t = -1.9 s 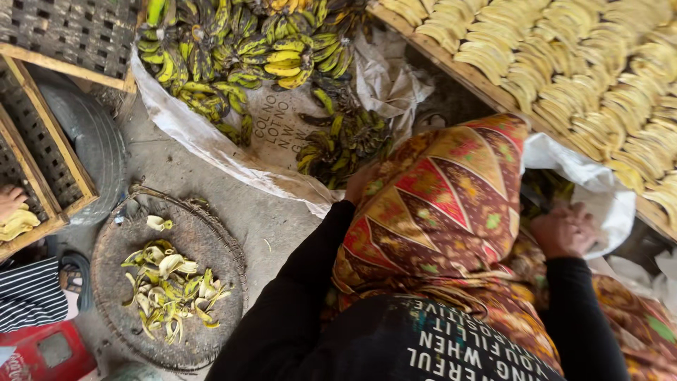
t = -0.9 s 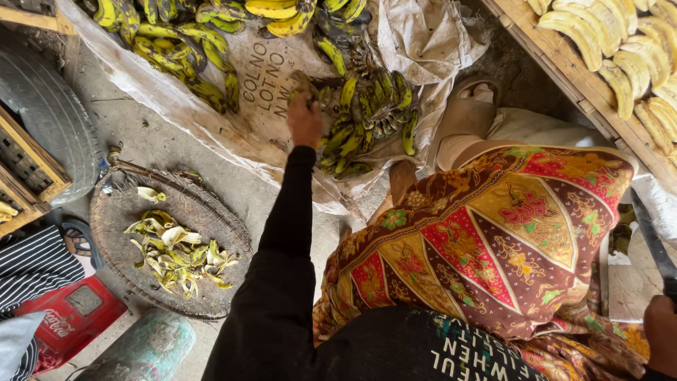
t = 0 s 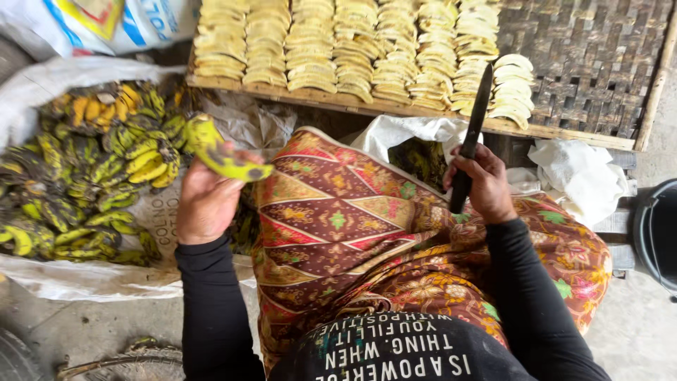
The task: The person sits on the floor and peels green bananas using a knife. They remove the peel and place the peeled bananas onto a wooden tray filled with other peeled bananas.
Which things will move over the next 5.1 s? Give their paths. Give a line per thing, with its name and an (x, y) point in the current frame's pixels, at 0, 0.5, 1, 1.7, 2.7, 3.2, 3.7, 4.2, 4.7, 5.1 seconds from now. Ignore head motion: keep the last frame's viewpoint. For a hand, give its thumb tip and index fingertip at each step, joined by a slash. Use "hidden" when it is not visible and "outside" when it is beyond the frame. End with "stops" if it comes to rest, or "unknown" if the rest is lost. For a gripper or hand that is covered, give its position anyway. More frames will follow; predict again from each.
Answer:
black kitchen knife: (472, 138) (447, 154) hidden hidden (427, 136) (441, 138) (465, 137) (450, 138) (460, 137) (471, 138)
yellow-green banana: (220, 153) (403, 149) (415, 152) (414, 162) (399, 146) (413, 154) (413, 155) (418, 170) (420, 165) (419, 164)
left hand: (240, 181)/(236, 153) (407, 150)/(398, 135) (421, 159)/(409, 146) (417, 175)/(407, 147) (387, 134)/(386, 127) (407, 147)/(406, 139) (414, 167)/(409, 134) (415, 145)/(421, 139) (410, 142)/(419, 144) (421, 156)/(420, 145)
right hand: (461, 158)/(454, 149) (459, 163)/(447, 144) (444, 164)/(439, 143) (443, 160)/(436, 143) (423, 161)/(424, 150) (428, 159)/(425, 159) (450, 147)/(448, 149) (429, 153)/(428, 142) (432, 158)/(428, 147) (437, 160)/(439, 155)

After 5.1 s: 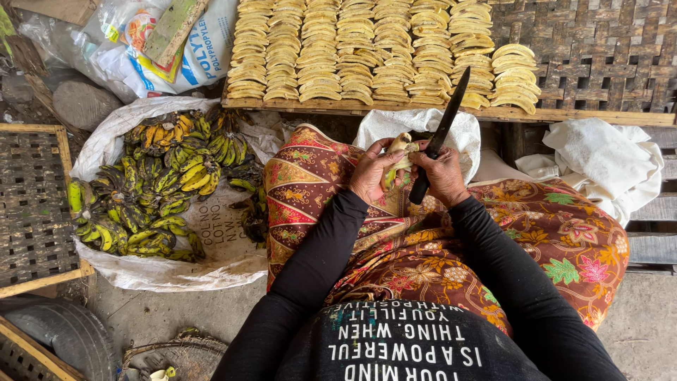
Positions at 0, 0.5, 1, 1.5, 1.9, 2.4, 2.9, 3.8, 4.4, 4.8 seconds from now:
black kitchen knife: (441, 133) (505, 122) (394, 160) (477, 122) (403, 151) (445, 135) (421, 141) (426, 135) (420, 158) (414, 154)
yellow-green banana: (396, 159) (387, 151) (389, 152) (390, 154) (395, 156) (400, 160) (403, 163) (395, 155) (404, 141) (402, 135)
left hand: (398, 152)/(400, 143) (380, 140)/(390, 135) (382, 141)/(398, 142) (379, 139)/(400, 137) (383, 140)/(396, 137) (385, 139)/(402, 141) (396, 146)/(406, 138) (390, 137)/(404, 143) (403, 127)/(400, 125) (401, 122)/(398, 122)
right hand: (412, 154)/(414, 151) (451, 149)/(453, 141) (392, 184)/(392, 175) (450, 139)/(448, 144) (399, 172)/(403, 171) (424, 152)/(423, 159) (428, 147)/(433, 132) (438, 148)/(439, 138) (423, 182)/(424, 178) (422, 182)/(426, 180)

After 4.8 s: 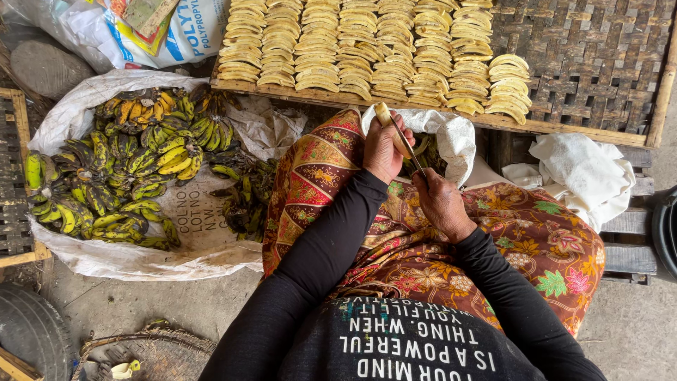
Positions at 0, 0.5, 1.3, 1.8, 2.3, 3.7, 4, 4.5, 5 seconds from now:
black kitchen knife: (409, 150) (406, 143) (400, 144) (407, 156) (419, 141) (420, 148) (428, 162) (418, 148) (428, 143)
yellow-green banana: (392, 130) (400, 134) (404, 151) (403, 154) (384, 168) (410, 77) stops
left hand: (399, 116)/(395, 116) (392, 117)/(395, 119) (390, 127)/(397, 126) (379, 128)/(399, 130) (400, 143)/(395, 136) (240, 200)/(219, 195) (229, 201)/(229, 206) (227, 194)/(214, 199) (205, 205)/(192, 209)
right hand: (417, 178)/(420, 177) (411, 173)/(417, 174) (407, 172)/(408, 166) (410, 174)/(411, 163) (427, 162)/(432, 162) (422, 164)/(424, 162) (421, 169)/(426, 162) (419, 162)/(422, 161) (433, 165)/(435, 164)

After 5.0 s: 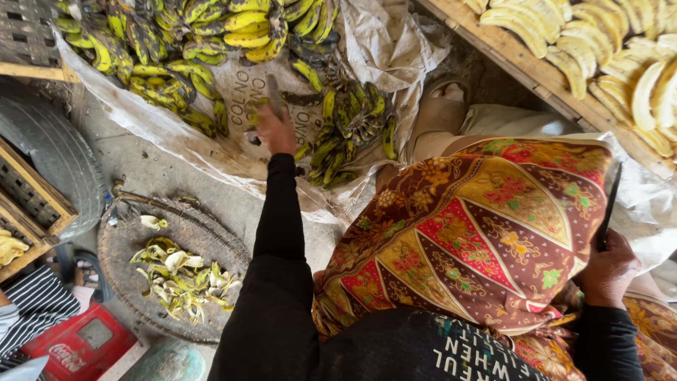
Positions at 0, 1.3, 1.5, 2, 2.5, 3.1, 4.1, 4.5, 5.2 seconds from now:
black kitchen knife: (610, 206) outside outside outside outside (664, 238) outside outside outside
green banana: hidden (570, 160) outside (635, 242) (655, 254) (659, 222) (646, 239) (644, 220) (650, 251)
left hand: (284, 111)/(268, 108) (553, 158)/(571, 153) outside (627, 261)/(634, 228) (640, 257)/(675, 241) (671, 223)/outside (655, 230)/(665, 224) (649, 204)/(658, 196) (661, 244)/(675, 231)
right hand: (592, 237)/(595, 235) outside/(667, 243) outside outside outside (656, 255)/(630, 249) (649, 255)/(646, 247) (646, 259)/(627, 248) (676, 265)/(674, 249)

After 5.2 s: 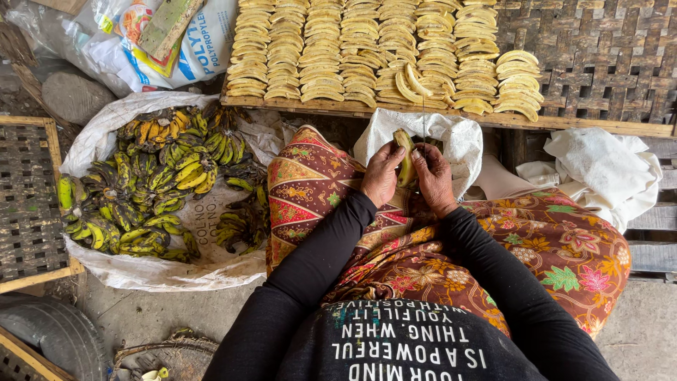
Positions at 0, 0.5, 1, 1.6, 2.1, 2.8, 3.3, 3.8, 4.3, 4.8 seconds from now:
black kitchen knife: (429, 133) (442, 128) (453, 150) (405, 162) (454, 140) (432, 152) (416, 161) (437, 152) (406, 164) (437, 149)
green banana: (405, 156) (406, 155) (397, 152) (396, 150) (403, 155) (386, 150) (392, 146) (398, 153) (403, 155) (404, 162)
left hand: (401, 149)/(408, 140) (414, 157)/(413, 146) (398, 151)/(403, 136) (393, 143)/(402, 134) (394, 143)/(409, 137) (386, 129)/(388, 140) (396, 127)/(399, 133) (398, 127)/(411, 141) (396, 128)/(416, 132) (398, 131)/(421, 141)
right hand: (416, 154)/(414, 148) (421, 153)/(419, 151) (440, 144)/(445, 143) (407, 170)/(408, 160) (427, 152)/(424, 153) (424, 169)/(426, 169) (406, 172)/(408, 176) (417, 162)/(417, 164) (406, 175)/(409, 171) (421, 147)/(427, 141)

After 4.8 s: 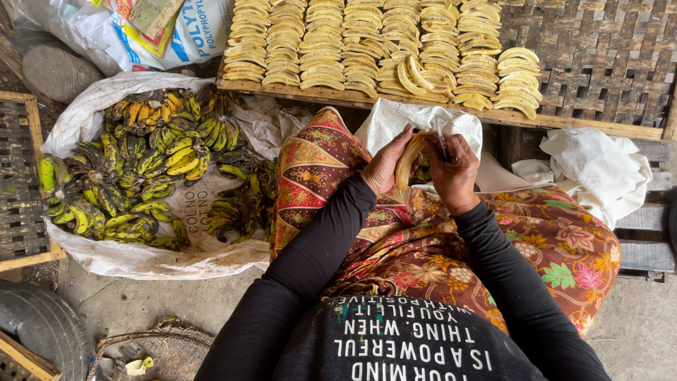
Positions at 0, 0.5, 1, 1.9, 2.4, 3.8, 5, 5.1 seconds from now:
black kitchen knife: (443, 146) (410, 157) (407, 157) (408, 158) (397, 146) hidden (448, 170) (448, 170)
green banana: (408, 159) (397, 138) (402, 142) (411, 155) (411, 169) hidden (419, 56) (419, 56)
dark-spotted green banana: hidden hidden hidden hidden hidden (240, 197) (383, 146) (407, 152)
left hand: (404, 127)/(425, 138) (401, 122)/(403, 122) (404, 124)/(402, 134) (393, 127)/(403, 128) (401, 136)/(403, 139) (244, 205)/(234, 203) (395, 146)/(397, 115) (425, 157)/(426, 124)
right hand: (427, 143)/(433, 137) (408, 181)/(410, 188) (405, 177)/(409, 186) (410, 177)/(406, 163) (419, 173)/(430, 167) (435, 182)/(441, 179) (452, 158)/(447, 135) (453, 162)/(452, 132)

